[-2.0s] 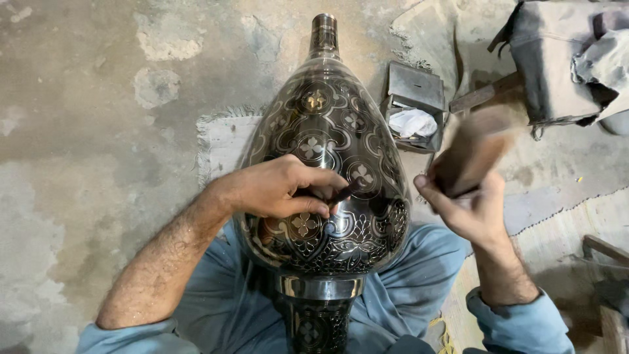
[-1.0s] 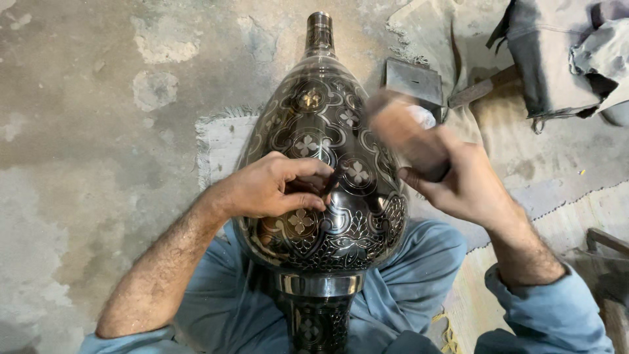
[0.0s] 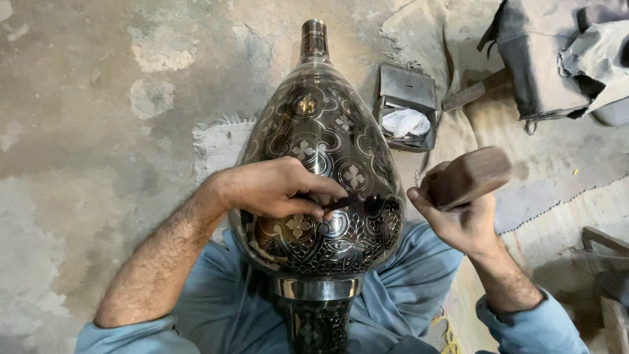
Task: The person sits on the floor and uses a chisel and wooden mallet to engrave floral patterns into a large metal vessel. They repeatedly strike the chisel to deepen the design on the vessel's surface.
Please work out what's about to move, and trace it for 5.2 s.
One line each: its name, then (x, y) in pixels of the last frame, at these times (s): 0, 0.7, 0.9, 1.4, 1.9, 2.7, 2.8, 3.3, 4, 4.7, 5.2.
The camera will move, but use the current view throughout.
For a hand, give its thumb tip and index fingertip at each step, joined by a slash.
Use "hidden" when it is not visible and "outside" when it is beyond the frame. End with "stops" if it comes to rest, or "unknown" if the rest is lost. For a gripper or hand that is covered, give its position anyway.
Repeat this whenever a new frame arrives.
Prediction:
wooden stick mallet: (464, 182) (389, 198) (392, 194) (405, 187) (433, 181) (382, 155) (378, 139) (412, 189) (479, 267) (476, 254) (498, 212)
small metal chisel: (340, 205) (316, 198) (323, 212) (335, 225) (336, 229) (324, 215) (322, 214) (330, 222) (356, 254) (347, 252) (304, 204)
left hand: (318, 219)/(344, 198) (302, 225)/(318, 198) (309, 234)/(330, 209) (320, 244)/(338, 221) (320, 253)/(337, 226) (322, 242)/(330, 214) (320, 242)/(329, 213) (322, 244)/(335, 226) (335, 261)/(366, 247) (329, 265)/(356, 249) (311, 227)/(317, 202)
right hand: (410, 190)/(425, 178) (408, 230)/(419, 207) (414, 223)/(421, 191) (415, 214)/(414, 177) (423, 212)/(435, 182) (424, 181)/(415, 145) (411, 188)/(417, 155) (446, 210)/(444, 175) (453, 260)/(476, 232) (434, 242)/(442, 236) (444, 241)/(459, 210)

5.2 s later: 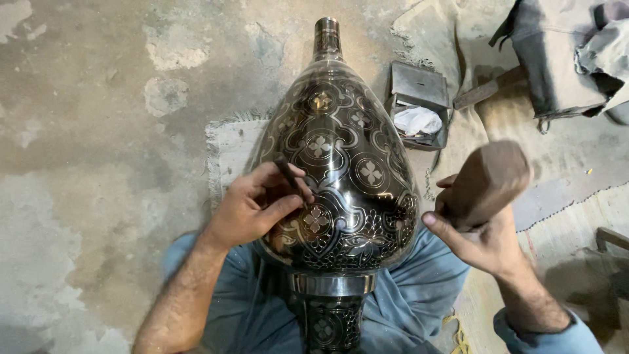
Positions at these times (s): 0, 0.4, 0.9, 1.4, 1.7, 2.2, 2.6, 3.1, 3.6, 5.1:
wooden stick mallet: (480, 190) (385, 154) (273, 97) (261, 104) (296, 120) (279, 120) (278, 125) (277, 153) (305, 154) (280, 154)
small metal chisel: (294, 182) (273, 180) (283, 175) (278, 179) (283, 180) (269, 179) (271, 185) (277, 201) (277, 223) (283, 210)
left hand: (301, 204)/(306, 181) (288, 197)/(280, 178) (297, 196)/(288, 173) (294, 197)/(286, 179) (295, 197)/(288, 179) (283, 192)/(274, 174) (288, 197)/(277, 181) (288, 220)/(284, 196) (288, 237)/(283, 219) (296, 227)/(291, 213)
right hand: (429, 219)/(443, 189) (407, 171)/(390, 140) (316, 105)/(294, 85) (311, 121)/(291, 110) (320, 118)/(302, 109) (309, 115)/(281, 106) (308, 119)/(286, 110) (312, 157)/(285, 138) (331, 158)/(318, 142) (321, 161)/(297, 135)

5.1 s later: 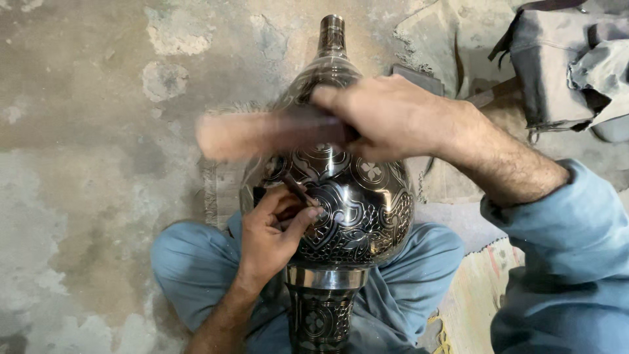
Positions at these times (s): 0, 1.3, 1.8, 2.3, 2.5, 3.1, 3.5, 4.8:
wooden stick mallet: (307, 131) (350, 108) (355, 143) (288, 144) (264, 161) (339, 138) (450, 153) (383, 90)
small metal chisel: (301, 194) (310, 194) (301, 195) (285, 212) (293, 214) (286, 219) (309, 183) (337, 152)
left hand: (314, 213)/(309, 198) (315, 217)/(315, 189) (310, 214)/(303, 194) (310, 219)/(297, 209) (318, 223)/(306, 215) (312, 219)/(300, 208) (320, 199)/(318, 175) (338, 177)/(343, 147)
right hand: (351, 142)/(327, 110) (367, 153)/(369, 124) (387, 148)/(363, 121) (326, 132)/(306, 115) (288, 144)/(275, 129) (363, 134)/(342, 108) (439, 198)/(452, 175) (406, 134)/(410, 98)

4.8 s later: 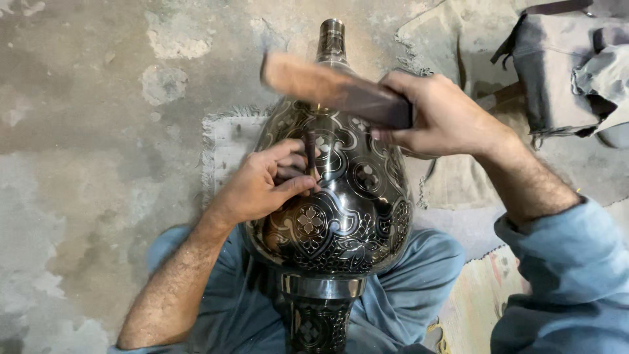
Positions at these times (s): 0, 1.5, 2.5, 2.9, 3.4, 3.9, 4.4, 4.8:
wooden stick mallet: (354, 95) (385, 133) (424, 200) (455, 149) (394, 143) (346, 93) (307, 114) (308, 120)
small metal chisel: (312, 157) (329, 165) (338, 182) (337, 179) (327, 171) (300, 171) (274, 170) (286, 169)
left hand: (311, 182)/(318, 152) (317, 191)/(332, 153) (321, 200)/(353, 177) (317, 194)/(347, 170) (313, 192)/(333, 160) (299, 191)/(303, 158) (289, 192)/(278, 167) (292, 190)/(290, 158)
right hand: (378, 139)/(382, 103) (407, 167)/(413, 133) (431, 228)/(445, 206) (416, 190)/(435, 180) (399, 180)/(416, 152) (373, 128)/(379, 101) (347, 119)/(323, 95) (352, 127)/(332, 99)

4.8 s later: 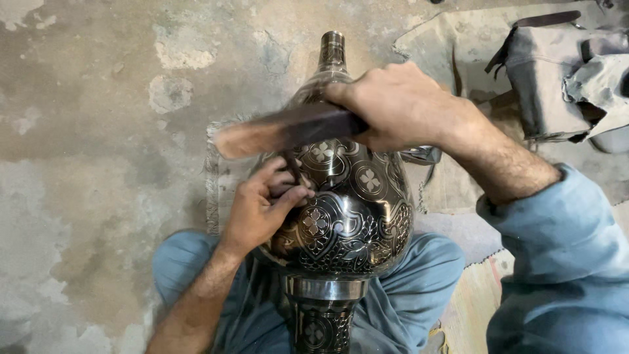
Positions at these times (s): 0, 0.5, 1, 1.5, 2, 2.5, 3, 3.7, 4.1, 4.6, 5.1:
wooden stick mallet: (316, 124) (377, 135) (451, 202) (404, 181) (379, 145) (355, 119) (309, 92) (371, 126) (423, 203) (398, 174) (366, 135)
small metal chisel: (296, 171) (326, 171) (341, 200) (329, 168) (327, 175) (315, 167) (289, 165) (320, 172) (335, 199) (312, 171) (315, 173)
left hand: (303, 191)/(299, 160) (316, 196)/(327, 162) (321, 211)/(347, 194) (317, 191)/(337, 157) (316, 188)/(337, 163) (309, 189)/(320, 159) (300, 188)/(295, 162) (311, 197)/(322, 166) (316, 211)/(340, 194) (309, 196)/(322, 175) (308, 193)/(322, 170)
right hand: (358, 128)/(338, 103) (399, 170)/(404, 137) (420, 201)/(440, 185) (426, 205)/(432, 181) (404, 171)/(399, 137) (380, 149)/(383, 121) (350, 121)/(343, 91) (382, 163)/(389, 138) (415, 199)/(428, 174) (418, 197)/(427, 170) (391, 156)/(387, 127)

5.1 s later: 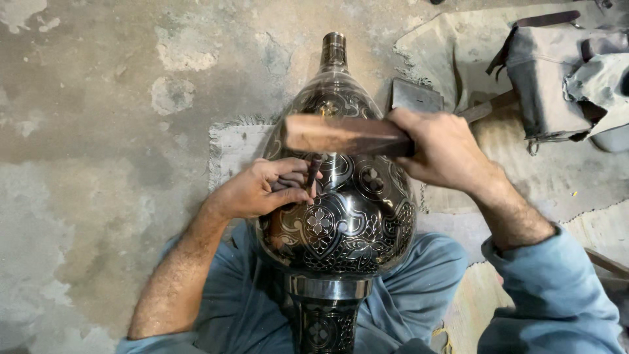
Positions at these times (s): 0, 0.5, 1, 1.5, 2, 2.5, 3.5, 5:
wooden stick mallet: (364, 137) (326, 114) (262, 113) (320, 129) (379, 122) (398, 195) (313, 87) (333, 149)
small metal chisel: (313, 176) (285, 171) (271, 178) (289, 173) (307, 182) (314, 206) (283, 173) (293, 194)
left hand: (306, 197)/(319, 172) (293, 194)/(290, 169) (287, 197)/(275, 176) (295, 198)/(294, 169) (300, 201)/(312, 173) (304, 213)/(328, 200) (285, 193)/(287, 168) (294, 214)/(297, 183)
right hand: (389, 157)/(384, 128) (362, 128)/(352, 106) (309, 117)/(290, 99) (362, 136)/(339, 110) (380, 163)/(390, 134) (427, 192)/(427, 169) (338, 124)/(335, 99) (377, 162)/(359, 127)

